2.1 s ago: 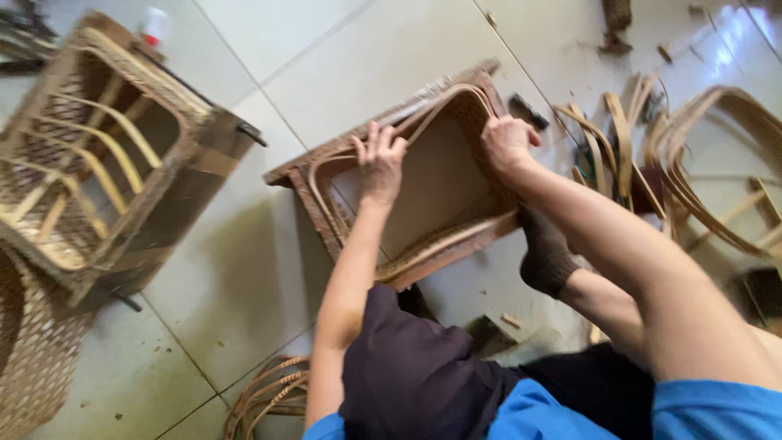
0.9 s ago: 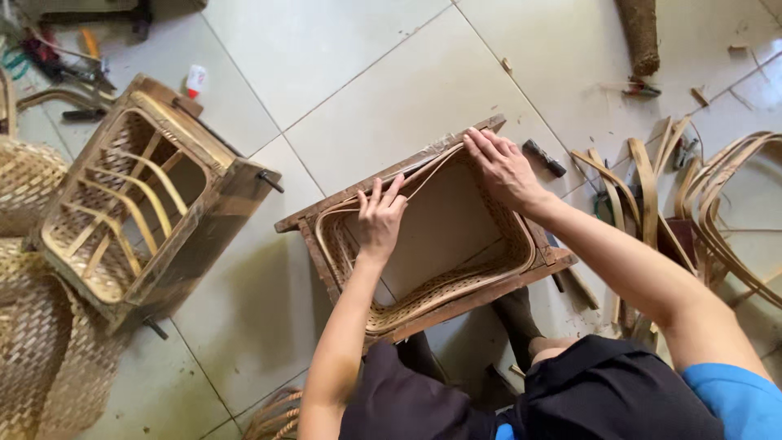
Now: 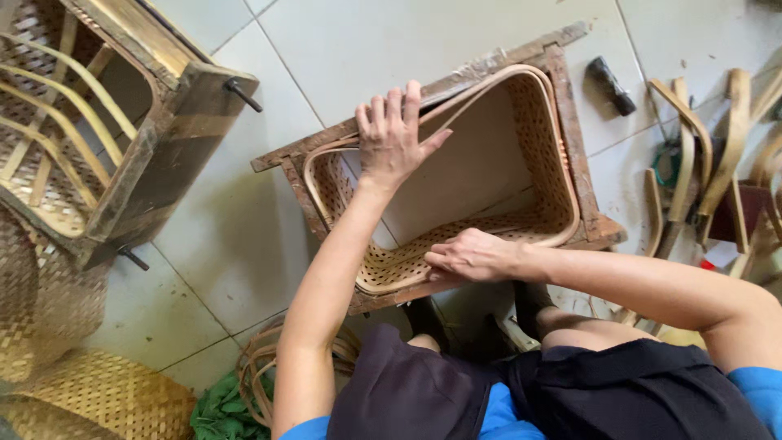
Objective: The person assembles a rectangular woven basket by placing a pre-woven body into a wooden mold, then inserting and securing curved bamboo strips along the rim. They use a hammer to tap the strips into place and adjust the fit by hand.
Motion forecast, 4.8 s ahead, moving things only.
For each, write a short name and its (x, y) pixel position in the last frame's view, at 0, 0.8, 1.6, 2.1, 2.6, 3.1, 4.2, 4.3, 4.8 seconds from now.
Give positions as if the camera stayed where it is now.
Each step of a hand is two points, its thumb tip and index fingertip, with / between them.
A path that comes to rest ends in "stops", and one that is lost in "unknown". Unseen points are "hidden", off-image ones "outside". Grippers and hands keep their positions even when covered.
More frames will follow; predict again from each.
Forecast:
wooden mold holding a woven basket body: (440, 181) (444, 176) (440, 177) (439, 177) (436, 174) (432, 176) (449, 165) (448, 162) (457, 154)
bamboo rim hoop: (440, 181) (444, 176) (440, 177) (439, 177) (436, 174) (432, 176) (449, 165) (448, 162) (455, 153)
left hand: (450, 129)/(410, 85) (444, 112)/(408, 77) (450, 113)/(413, 82) (449, 118)/(413, 90) (441, 182)/(430, 147) (461, 251)/(461, 243) (340, 235)/(320, 228) (346, 240)/(324, 235) (354, 232)/(333, 229)
right hand: (436, 277)/(445, 264) (420, 260)/(434, 244) (424, 267)/(430, 252) (424, 274)/(436, 260) (494, 237)/(496, 223) (555, 225)/(564, 216) (469, 228)/(463, 220) (425, 220)/(423, 213) (340, 208)/(350, 199)

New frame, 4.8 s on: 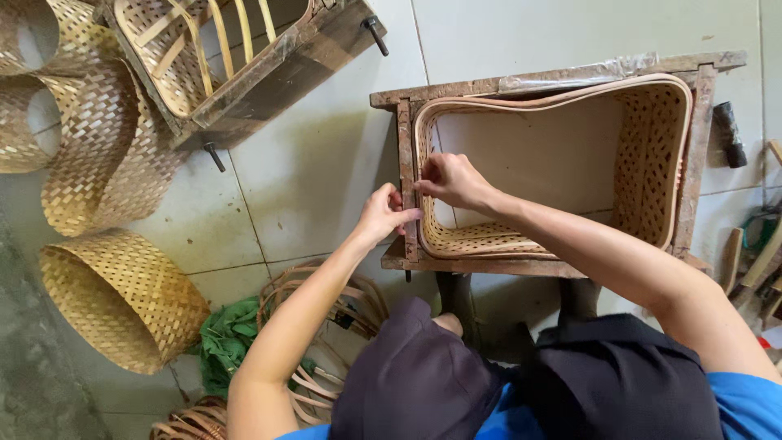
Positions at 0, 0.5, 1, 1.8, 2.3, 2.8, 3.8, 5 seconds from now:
wooden mold holding a woven basket body: (550, 169) (538, 165) (538, 168) (522, 169) (527, 119) (528, 129) (500, 155) (508, 160)
bamboo rim hoop: (550, 166) (538, 165) (541, 170) (603, 170) (603, 170) (603, 170) (551, 168) (549, 169)
knife with wooden handle: hidden hidden hidden (706, 287) (706, 287) (658, 273) (670, 274) (704, 318)
left hand: (419, 213)/(399, 204) (413, 204)/(393, 179) (414, 122)/(398, 127) (457, 264)/(455, 232) (419, 193)/(442, 162) (465, 217)/(493, 190) (666, 138)/(626, 129) (650, 205)/(620, 144)
right hand: (418, 185)/(428, 180) (477, 178)/(472, 174) (535, 98)/(520, 118) (682, 257)/(673, 238) (600, 272)/(603, 245) (624, 251)/(644, 239) (660, 190)/(663, 193) (666, 248)/(677, 255)

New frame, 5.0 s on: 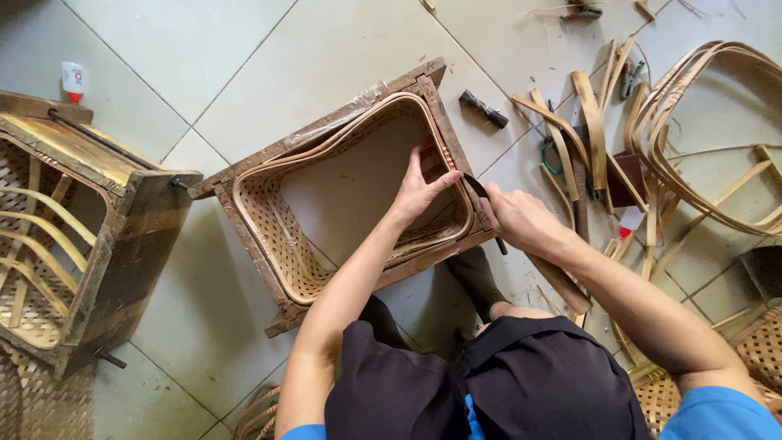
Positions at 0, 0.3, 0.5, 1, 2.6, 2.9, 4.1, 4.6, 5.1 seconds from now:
wooden mold holding a woven basket body: (352, 199) (353, 199) (353, 199) (349, 198) (330, 168) (357, 194) (355, 235) stops
bamboo rim hoop: (353, 198) (354, 198) (354, 198) (341, 220) stops
knife with wooden handle: (520, 237) (517, 241) (524, 235) (562, 246) (513, 245) stops
long curved bamboo strip: hidden hidden hidden hidden hidden (651, 122) (394, 196) (374, 185) (372, 175)
left hand: (457, 174)/(420, 141) (457, 175)/(426, 139) (456, 177)/(426, 139) (457, 243)/(437, 197) (442, 217)/(409, 173) (445, 279)/(429, 231) (445, 204)/(446, 201) (430, 202)/(429, 204) (432, 183)/(427, 184)
right hand: (481, 199)/(495, 199) (477, 205)/(486, 202) (479, 202)/(478, 201) (526, 211)/(533, 207) (661, 169)/(658, 164) (663, 68)/(649, 61) (297, 151)/(305, 127) (315, 171)/(314, 160) (318, 151)/(297, 132)

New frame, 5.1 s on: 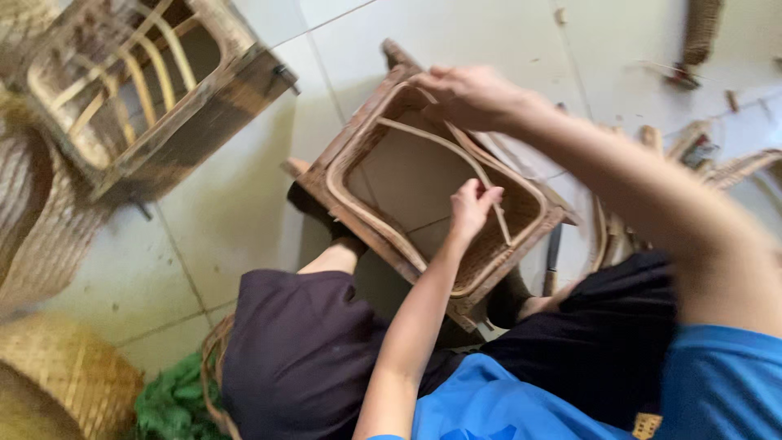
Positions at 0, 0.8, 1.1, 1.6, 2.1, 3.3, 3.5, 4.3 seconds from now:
wooden mold holding a woven basket body: (437, 189) (437, 189) (437, 189) (437, 189) (437, 189) (437, 189) (432, 183) (454, 117)
long curved bamboo strip: (462, 152) (480, 192) (484, 114) stops
long curved bamboo strip: hidden (702, 293) (645, 267) (467, 188) (452, 187) (424, 167) (485, 137) (485, 137)
left hand: (500, 184)/(492, 184) (447, 271)/(447, 259) (466, 239)/(459, 219) (477, 226)/(478, 221) (485, 233)/(482, 229) (430, 177)/(434, 173) (428, 168)/(429, 160) (245, 230)/(236, 213)
right hand: (428, 110)/(416, 87) (628, 257)/(633, 252) outside (383, 115)/(395, 113) (392, 124)/(406, 123) (446, 211)/(454, 204) (434, 286)/(438, 265) (490, 211)/(483, 191)

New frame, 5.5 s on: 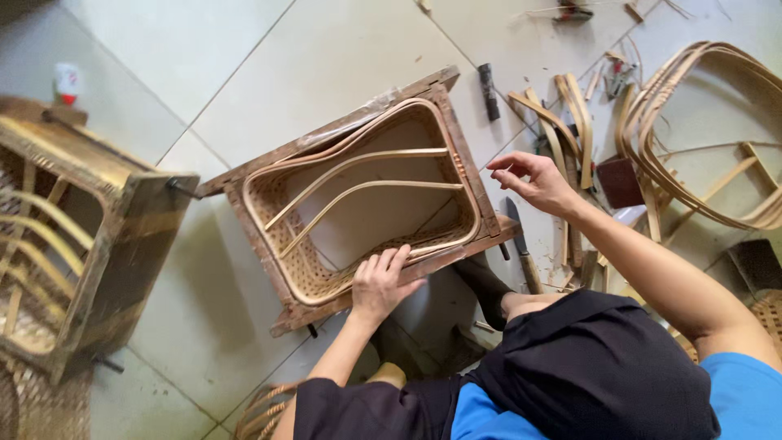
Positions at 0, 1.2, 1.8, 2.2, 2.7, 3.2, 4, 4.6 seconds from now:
hammer with wooden handle: (572, 232) (581, 207) (541, 254) (528, 254) (449, 110) (408, 85) (532, 187) (508, 186)
left hand: (420, 281)/(405, 244) (412, 283)/(400, 250) (417, 275)/(404, 247) (419, 274)/(404, 245) (373, 136)/(348, 101) (359, 143)/(345, 110) (401, 195)/(378, 162) (424, 280)/(410, 254)
right hand: (496, 178)/(488, 170) (561, 167)/(576, 138) (525, 243)/(521, 222) (517, 250)/(521, 236) (478, 132)/(477, 99) (439, 105)/(434, 76) (534, 197)/(548, 172) (513, 102)/(521, 98)

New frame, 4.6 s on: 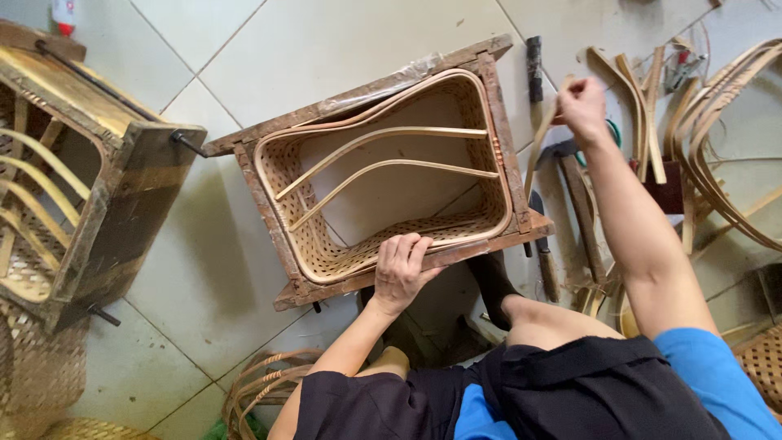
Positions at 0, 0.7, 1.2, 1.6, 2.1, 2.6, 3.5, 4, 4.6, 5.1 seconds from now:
short curved bamboo strip: (540, 137) (469, 174) (461, 171) (461, 169) (454, 171) (443, 164) stops
short curved bamboo strip: (633, 98) (633, 98) (633, 98) (633, 98) (633, 98) (633, 98) (486, 144) (427, 185) stops
left hand: (437, 268)/(427, 241) (436, 271)/(429, 247) (448, 253)/(423, 230) (380, 114)/(373, 91) (378, 106)/(369, 96) (397, 228)/(382, 200) (412, 277)/(404, 252) (416, 276)/(407, 256) (358, 120)/(357, 111) (358, 116)/(355, 113)
right hand: (557, 85)/(566, 81) (450, 78)/(436, 86) (431, 89)/(431, 98) (428, 98)/(435, 97) (420, 110)/(424, 110) (556, 64)/(545, 55) (477, 62)/(466, 68) (394, 116)/(394, 115) (397, 125)/(400, 123) (396, 129)/(396, 125)

